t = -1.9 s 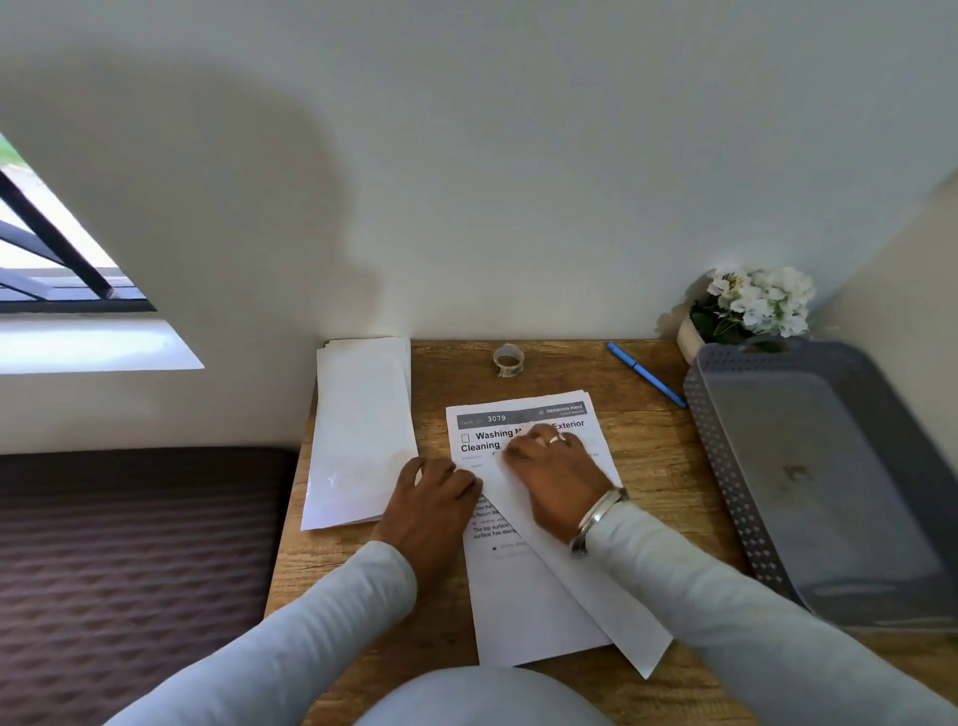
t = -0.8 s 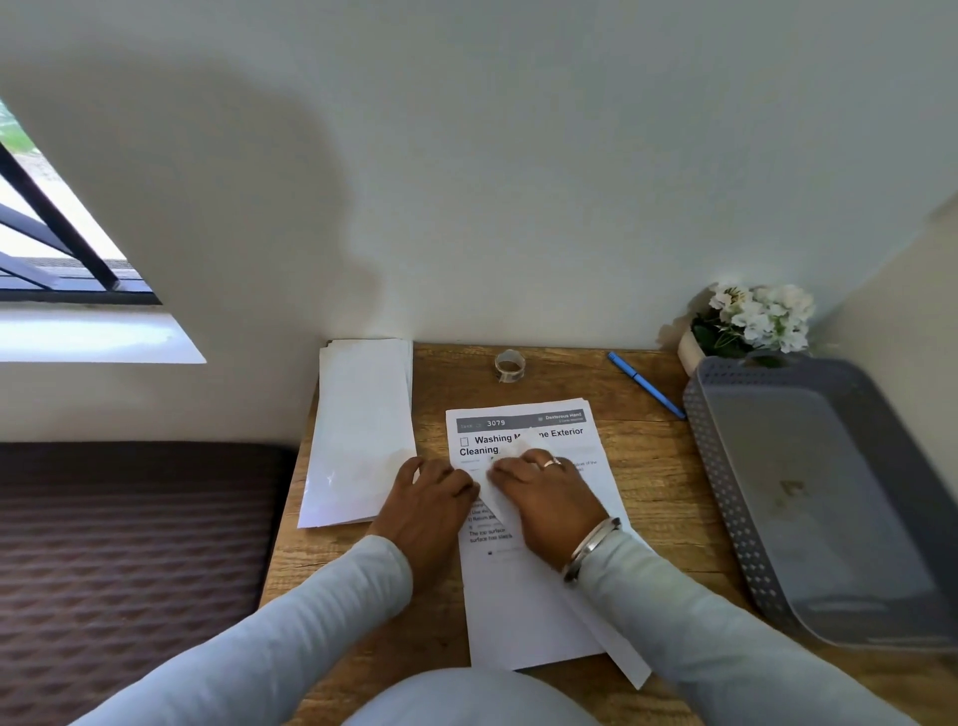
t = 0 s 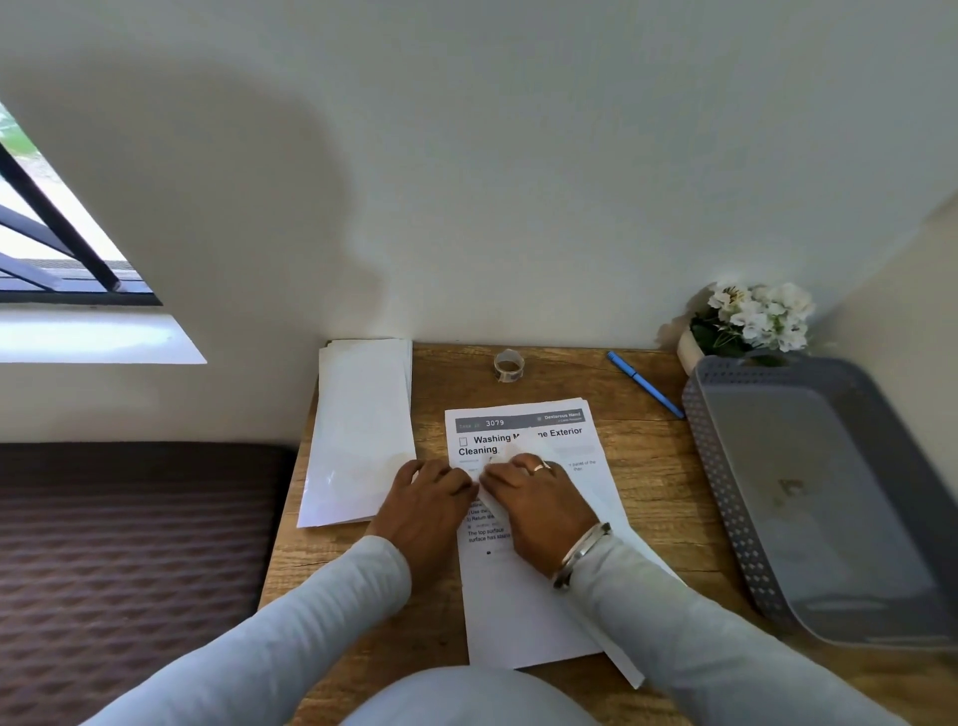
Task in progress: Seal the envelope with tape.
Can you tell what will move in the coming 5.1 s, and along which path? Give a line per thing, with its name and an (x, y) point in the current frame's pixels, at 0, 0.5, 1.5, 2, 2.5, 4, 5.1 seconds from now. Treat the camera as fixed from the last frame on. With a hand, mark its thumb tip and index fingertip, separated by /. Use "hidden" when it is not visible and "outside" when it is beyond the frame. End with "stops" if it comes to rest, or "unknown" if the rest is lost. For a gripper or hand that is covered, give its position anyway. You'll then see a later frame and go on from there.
small tape roll: (509, 365) (509, 365) (509, 365) (512, 365) (522, 384) (497, 380) (493, 375)
small stamp-like piece of tape: hidden hidden hidden hidden hidden (555, 409) (526, 447)
left hand: (471, 520)/(481, 472) (465, 526)/(477, 480) (484, 437)/(489, 427) (495, 385)/(510, 375) (524, 396)/(519, 406) (485, 386)/(503, 385) (511, 453)/(510, 455)
right hand: (510, 515)/(485, 475) (521, 518)/(492, 481) (540, 432)/(531, 416) (548, 407)/(543, 392) (529, 400)/(532, 389) (554, 410)/(563, 416) (527, 448)/(543, 442)

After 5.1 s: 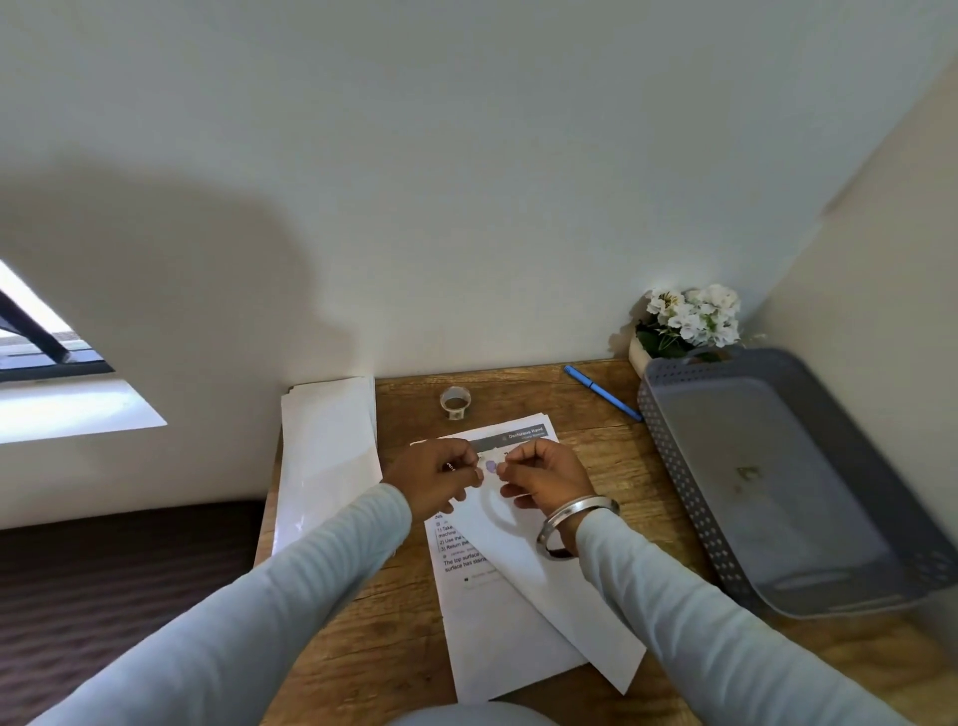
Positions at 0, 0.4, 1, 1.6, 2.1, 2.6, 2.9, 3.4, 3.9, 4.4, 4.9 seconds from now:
left hand: (477, 474)/(476, 477) (484, 462)/(482, 455) (480, 465)/(493, 457) (489, 462)/(492, 451) (493, 459)/(493, 453) (493, 461)/(494, 454) (491, 460)/(490, 455) (486, 450)/(482, 455) (472, 492)/(496, 452) (473, 503)/(498, 453) (473, 490)/(485, 462)
right hand: (491, 467)/(507, 460) (510, 467)/(524, 457) (507, 465)/(520, 456) (493, 462)/(510, 461) (495, 461)/(511, 462) (495, 462)/(510, 463) (497, 463)/(517, 463) (501, 469)/(524, 471) (506, 475)/(508, 461) (525, 511)/(505, 474) (508, 492)/(497, 462)

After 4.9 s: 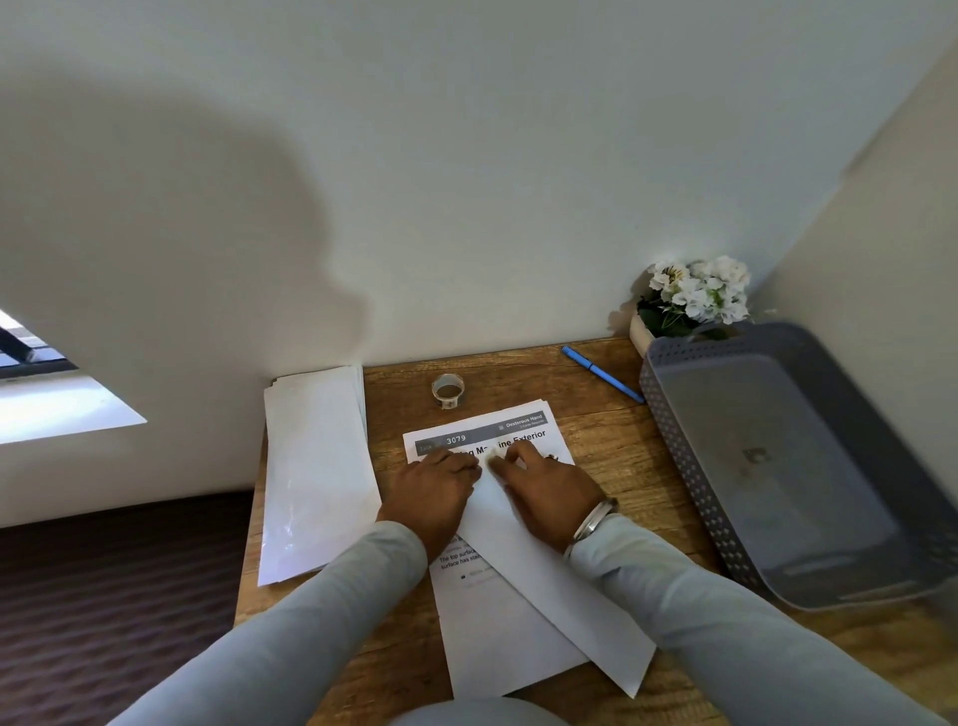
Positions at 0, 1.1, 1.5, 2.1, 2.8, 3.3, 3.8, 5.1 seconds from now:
left hand: (468, 483)/(480, 452) (467, 488)/(479, 454) (467, 488)/(479, 455) (465, 491)/(479, 458) (468, 491)/(479, 456) (468, 490)/(479, 454) (469, 489)/(479, 453) (483, 492)/(479, 474)
right hand: (505, 484)/(493, 452) (496, 489)/(490, 446) (505, 495)/(495, 458) (502, 495)/(500, 452) (505, 497)/(497, 459) (499, 498)/(502, 449) (495, 497)/(492, 450) (517, 503)/(516, 455)

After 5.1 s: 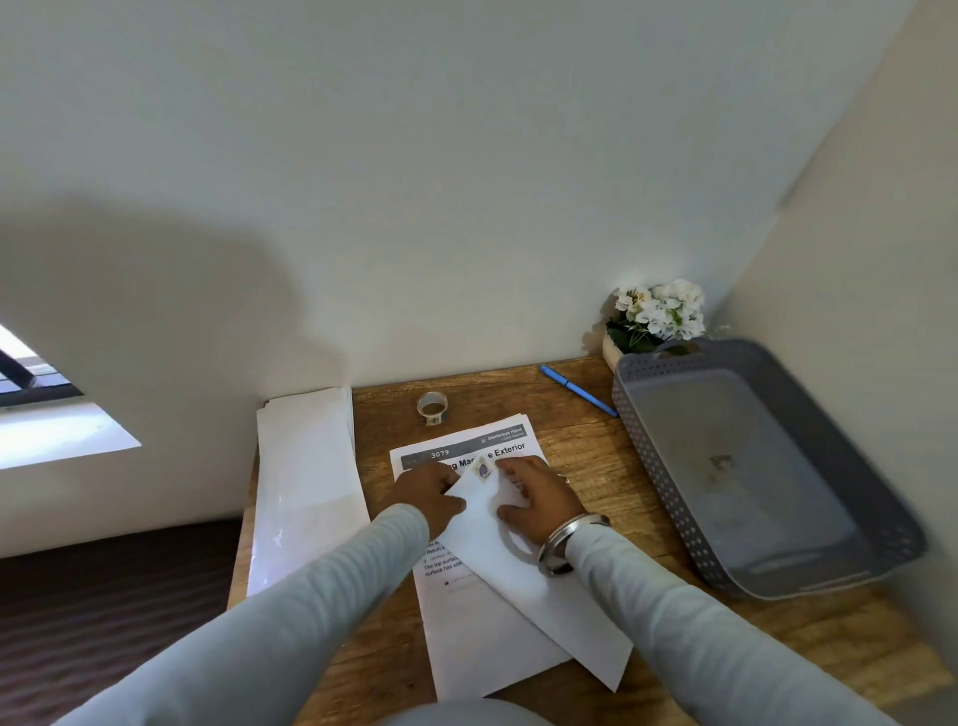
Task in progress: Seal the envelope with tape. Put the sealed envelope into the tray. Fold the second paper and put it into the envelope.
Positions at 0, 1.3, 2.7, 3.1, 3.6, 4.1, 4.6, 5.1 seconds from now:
white envelope: (533, 566) (656, 413) (693, 489) (704, 472) stops
small stamp-like piece of tape: (484, 470) (656, 298) hidden (671, 393) stops
printed sheet titled Washing Machine Exterior Cleaning: (489, 551) (489, 551) (489, 551) (489, 551) (489, 551) (502, 546) (501, 542) (508, 544)
left hand: (466, 501)/(462, 485) (560, 345)/(541, 364) (525, 425)/(525, 426) (453, 519)/(437, 459) (453, 536)/(430, 454) (452, 534)/(427, 450) (448, 498)/(416, 411) (439, 485)/(440, 473)
right hand: (498, 511)/(497, 466) (707, 402)/(706, 388) (635, 408)/(634, 380) (477, 500)/(475, 455) (476, 481)/(484, 428) (497, 453)/(517, 409) (532, 433)/(529, 423) (542, 456)/(533, 436)

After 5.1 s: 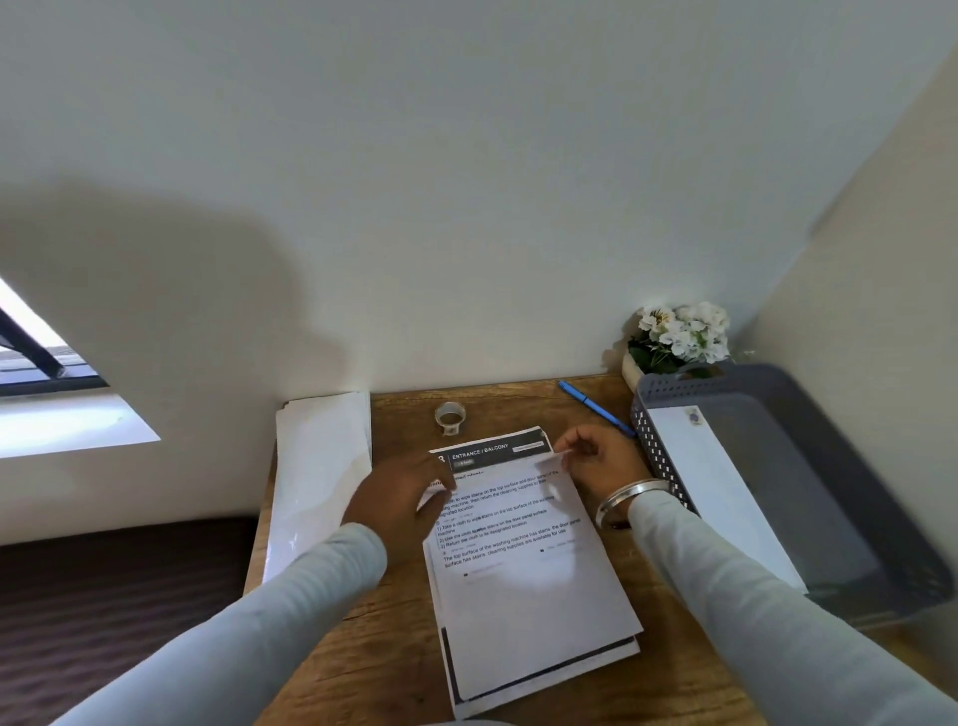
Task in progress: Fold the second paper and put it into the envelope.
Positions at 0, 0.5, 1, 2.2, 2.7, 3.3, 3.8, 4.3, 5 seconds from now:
printed sheet titled Washing Machine Exterior Cleaning: (524, 561) (524, 563) (522, 566) (528, 567) (525, 565) (520, 555) (507, 536) (502, 546) (514, 539)
left hand: (457, 497)/(457, 485) (457, 516)/(458, 469) (455, 524)/(451, 471) (454, 519)/(434, 471) (457, 523)/(442, 470) (457, 494)/(453, 475) (470, 539)/(468, 510) (464, 534)/(466, 494) (503, 509)/(503, 466)
right hand: (559, 473)/(552, 452) (482, 516)/(492, 466) (527, 499)/(536, 453) (453, 529)/(455, 487) (530, 499)/(537, 455) (537, 477)/(528, 448) (531, 508)/(533, 488) (497, 530)/(497, 487) (560, 498)/(559, 459)

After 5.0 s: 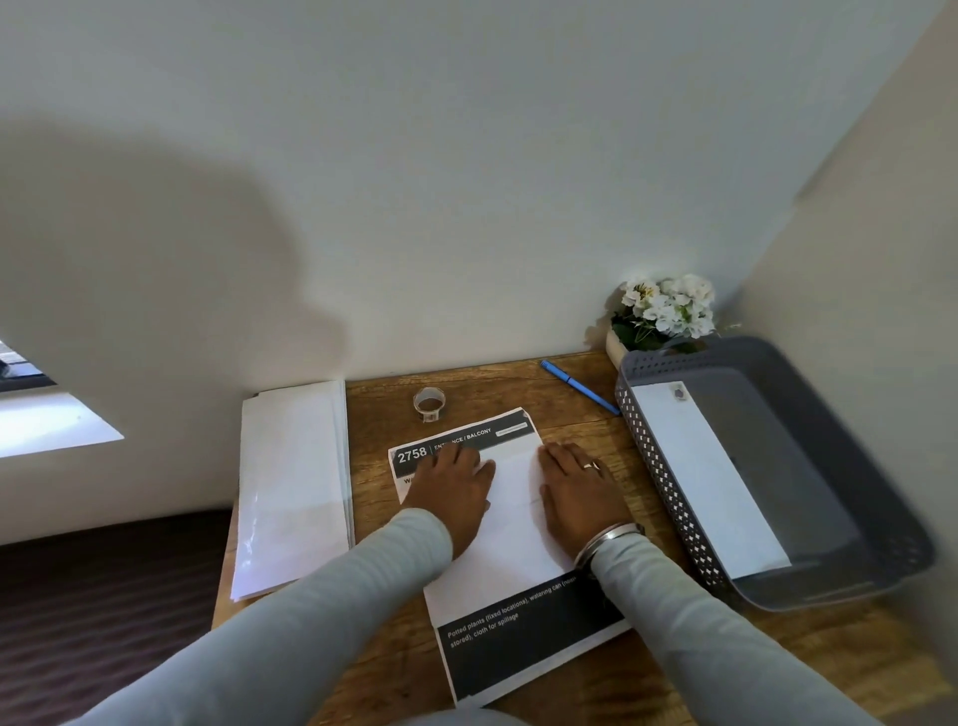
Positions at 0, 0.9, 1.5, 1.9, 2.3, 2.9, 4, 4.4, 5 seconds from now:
printed sheet titled Washing Machine Exterior Cleaning: (497, 527) (485, 531) (490, 532) (496, 527) (484, 483) (485, 505) (480, 500) (485, 500) (492, 498)
left hand: (485, 496)/(485, 452) (436, 521)/(420, 471) (451, 533)/(431, 472) (449, 512)/(440, 472) (443, 484)/(444, 470) (456, 526)/(451, 477) (460, 530)/(450, 476) stops
right hand: (544, 483)/(543, 443) (472, 513)/(467, 465) (535, 486)/(539, 440) (530, 487)/(519, 432) (538, 441)/(530, 441) (515, 503)/(517, 474) (495, 518)/(481, 469) (526, 485)/(534, 447) (541, 495)/(552, 447)

